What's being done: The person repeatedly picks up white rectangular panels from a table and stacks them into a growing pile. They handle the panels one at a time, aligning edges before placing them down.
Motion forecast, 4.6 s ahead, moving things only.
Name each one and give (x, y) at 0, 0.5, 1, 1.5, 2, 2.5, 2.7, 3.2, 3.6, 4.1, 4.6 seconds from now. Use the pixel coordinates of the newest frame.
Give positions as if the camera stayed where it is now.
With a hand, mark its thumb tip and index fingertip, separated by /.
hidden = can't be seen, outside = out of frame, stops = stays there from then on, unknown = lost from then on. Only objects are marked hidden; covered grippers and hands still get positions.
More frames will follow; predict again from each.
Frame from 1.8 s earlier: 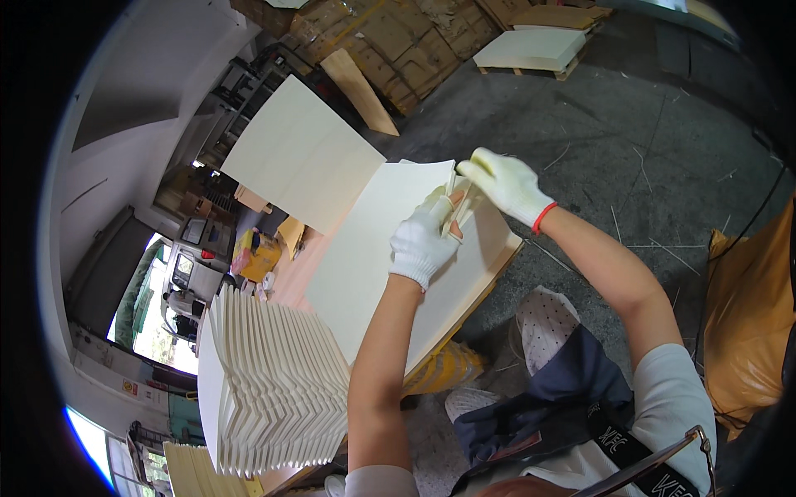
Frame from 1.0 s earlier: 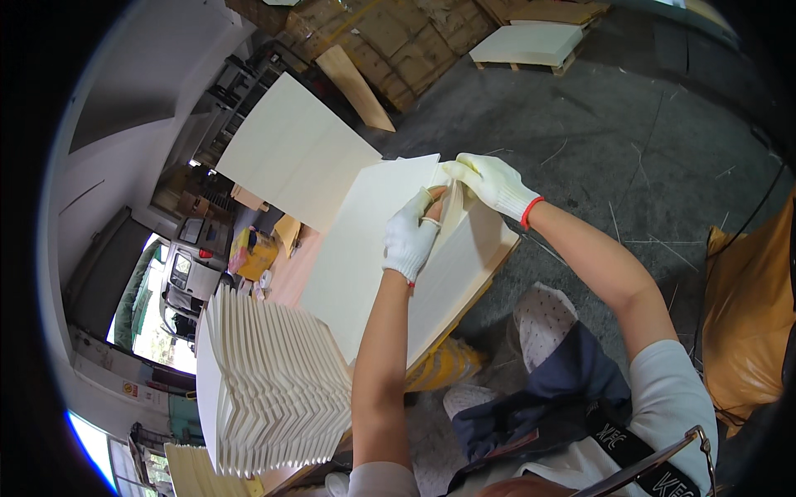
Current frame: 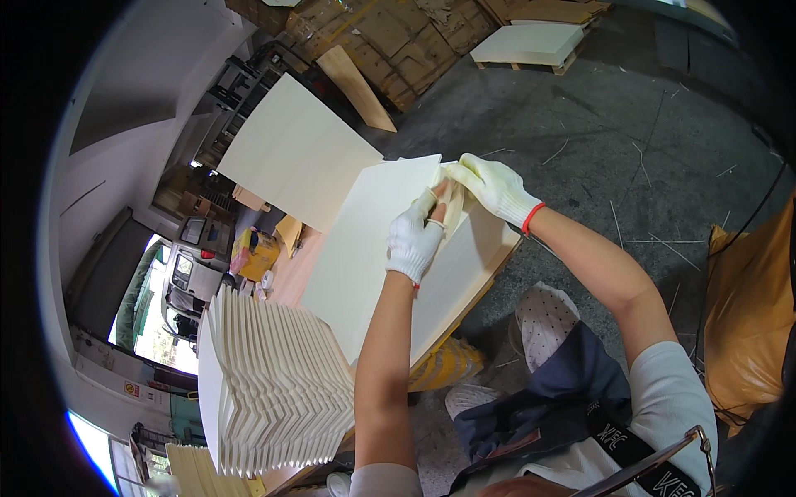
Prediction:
bunch of white rectangular sheets: (369, 246) (370, 246) (370, 247) (370, 246) (367, 252) (426, 298) (368, 329) (155, 366) (205, 383) (205, 375) (205, 375)
left hand: (445, 209)/(443, 190) (454, 214)/(449, 192) (442, 209)/(451, 196) (452, 215)/(450, 192) (428, 283)/(406, 263) (390, 379)/(396, 358) (360, 422)/(350, 400) (186, 413)/(182, 405) (204, 413)/(207, 406) (358, 380)/(334, 350) (434, 219)/(433, 208)
right hand: (454, 169)/(460, 173) (455, 169)/(460, 174) (459, 184)/(468, 178) (458, 171)/(467, 178) (408, 228)/(405, 229) (509, 257)/(494, 250) (475, 262)/(453, 249) (193, 384)/(208, 384) (209, 374)/(220, 384) (417, 270)/(422, 265) (457, 199)/(475, 182)

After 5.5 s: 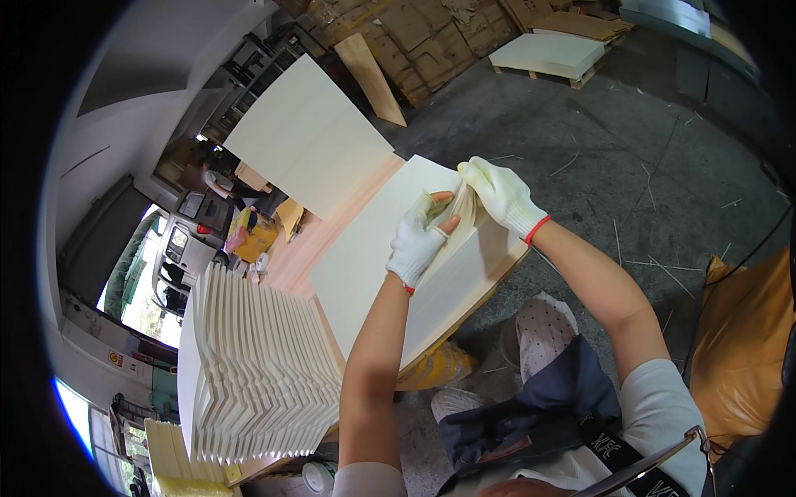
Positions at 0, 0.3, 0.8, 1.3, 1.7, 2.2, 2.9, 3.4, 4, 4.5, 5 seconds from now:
left hand: (456, 218)/(450, 195) (453, 215)/(455, 197) (451, 218)/(451, 203) (449, 212)/(453, 198) (465, 224)/(459, 200) (458, 212)/(456, 176) (464, 218)/(460, 195) (467, 219)/(466, 197) stops
right hand: (464, 166)/(474, 184) (465, 167)/(474, 181) (464, 169)/(473, 180) (463, 168)/(476, 180) (463, 169)/(475, 180) (483, 208)/(502, 198) (469, 172)/(478, 184) (471, 176)/(476, 182) (474, 177)/(479, 182) (471, 174)/(481, 186) (483, 198)/(488, 190)

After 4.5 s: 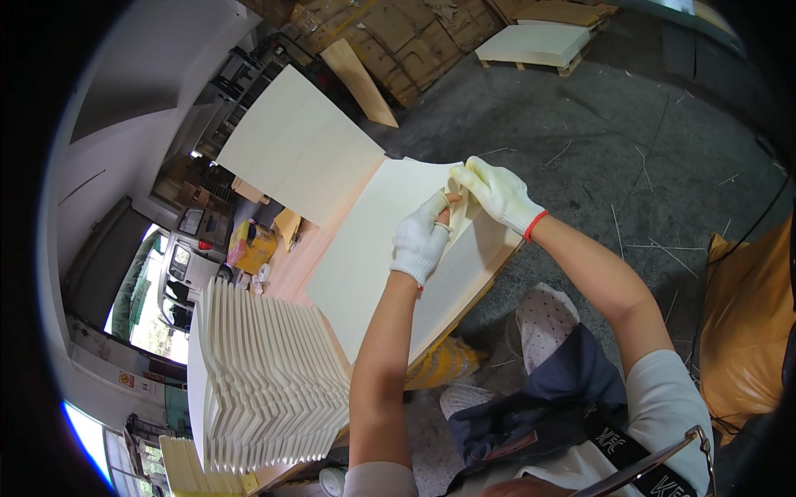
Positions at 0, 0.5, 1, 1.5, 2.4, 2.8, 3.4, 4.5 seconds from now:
bunch of white rectangular sheets: (374, 252) (375, 252) (376, 253) (374, 248) (377, 247) (376, 246) (376, 246) (427, 266)
left hand: (451, 214)/(453, 196) (450, 218)/(457, 198) (459, 218)/(461, 198) (451, 200)/(447, 172) (449, 211)/(451, 199) (458, 219)/(450, 199) (459, 218)/(456, 199) (364, 360)/(400, 328)
right hand: (457, 170)/(469, 181) (471, 193)/(476, 184) (473, 180)/(480, 184) (473, 184)/(480, 190) (454, 177)/(460, 186) (461, 177)/(460, 179) (462, 175)/(461, 179) (509, 218)/(509, 229)

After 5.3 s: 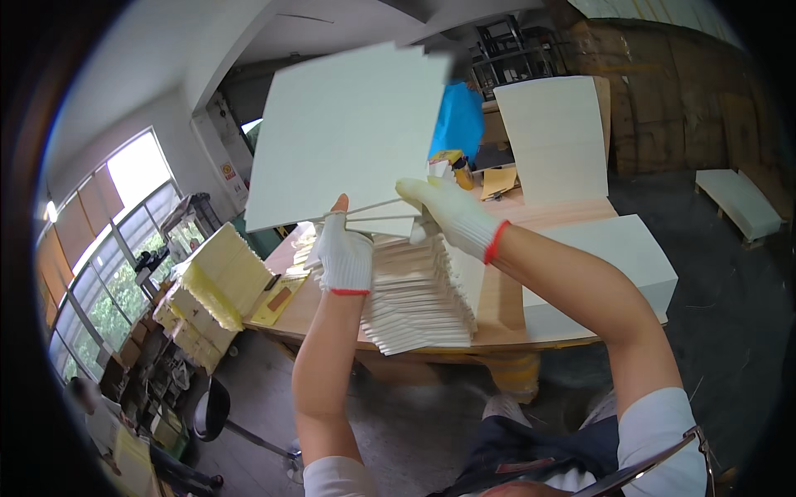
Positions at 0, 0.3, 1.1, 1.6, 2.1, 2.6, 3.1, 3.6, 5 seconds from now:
bunch of white rectangular sheets: (348, 139) (364, 200) (371, 198) stops
left hand: (339, 204)/(333, 195) (351, 217)/(355, 213) (340, 273)/(358, 256) (624, 267)/(630, 255) (634, 269)/(640, 261) (642, 277)/(645, 260) (639, 269)/(647, 251) (643, 265)/(647, 251) (642, 279)/(658, 261)
right hand: (397, 187)/(402, 202) (399, 192)/(398, 210) (479, 255)/(468, 267) (674, 263)/(681, 275) (658, 242)/(662, 260) (670, 243)/(663, 257) (665, 244)/(663, 257) (666, 244)/(664, 258) (674, 249)/(673, 258)

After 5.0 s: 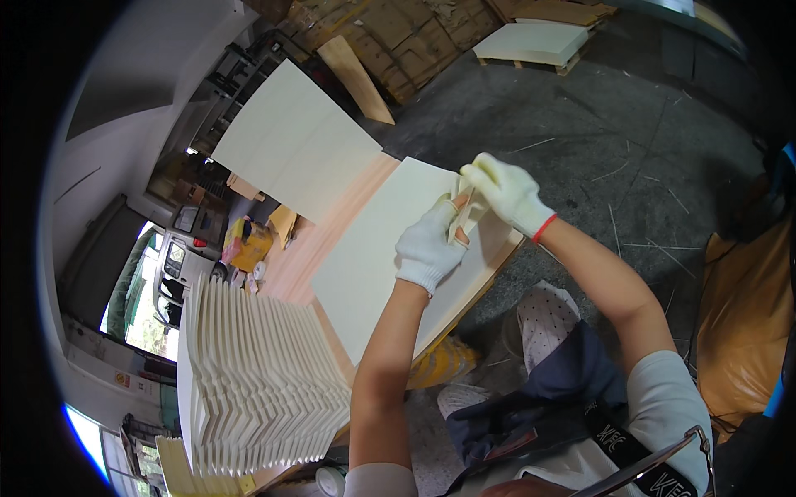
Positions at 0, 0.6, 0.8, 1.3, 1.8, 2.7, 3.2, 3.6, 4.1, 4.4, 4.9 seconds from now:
left hand: (456, 227)/(460, 194) (449, 209)/(446, 185) (453, 216)/(448, 196) (454, 216)/(449, 193) (460, 221)/(456, 204) (449, 213)/(456, 194) (457, 220)/(459, 201) (463, 227)/(463, 198) (454, 213)/(448, 191) stops
right hand: (467, 171)/(476, 175) (458, 196)/(470, 184) (460, 176)/(469, 187) (464, 175)/(471, 186) (464, 177)/(471, 186) (474, 192)/(487, 190) (468, 180)/(474, 188) (471, 181)/(477, 189) (475, 206)/(485, 192) (465, 180)/(468, 188) (468, 180)/(468, 185)

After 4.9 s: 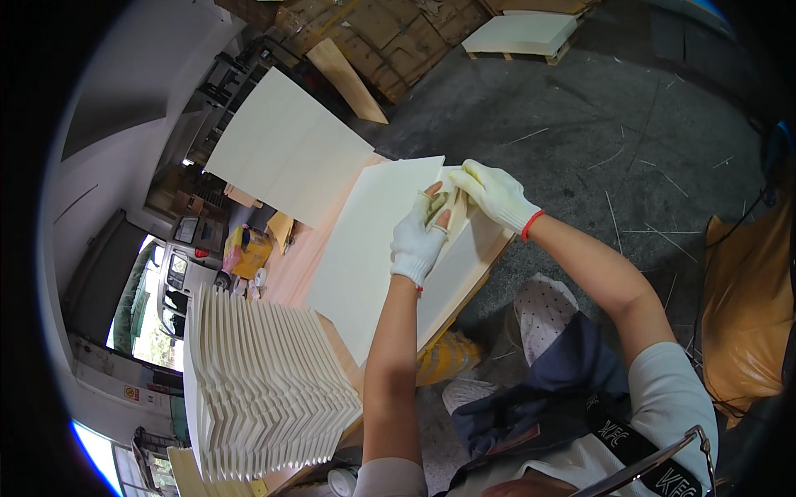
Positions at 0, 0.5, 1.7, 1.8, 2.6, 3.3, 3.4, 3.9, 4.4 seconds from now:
bunch of white rectangular sheets: (372, 248) (373, 248) (372, 249) (372, 249) (381, 251) (375, 326) (272, 360) (163, 384) (180, 394)
left hand: (448, 212)/(443, 192) (448, 213)/(449, 195) (459, 222)/(454, 199) (458, 222)/(453, 199) (417, 331)/(417, 313) (380, 421)/(368, 396) (314, 446)/(293, 423) (184, 408)/(184, 403) (187, 413)/(186, 410)
right hand: (457, 176)/(459, 181) (455, 176)/(462, 182) (464, 181)/(472, 187) (463, 181)/(472, 187) (425, 236)/(418, 231) (483, 244)/(459, 225) (370, 239)/(353, 234) (174, 359)/(187, 357) (182, 371)/(194, 375)

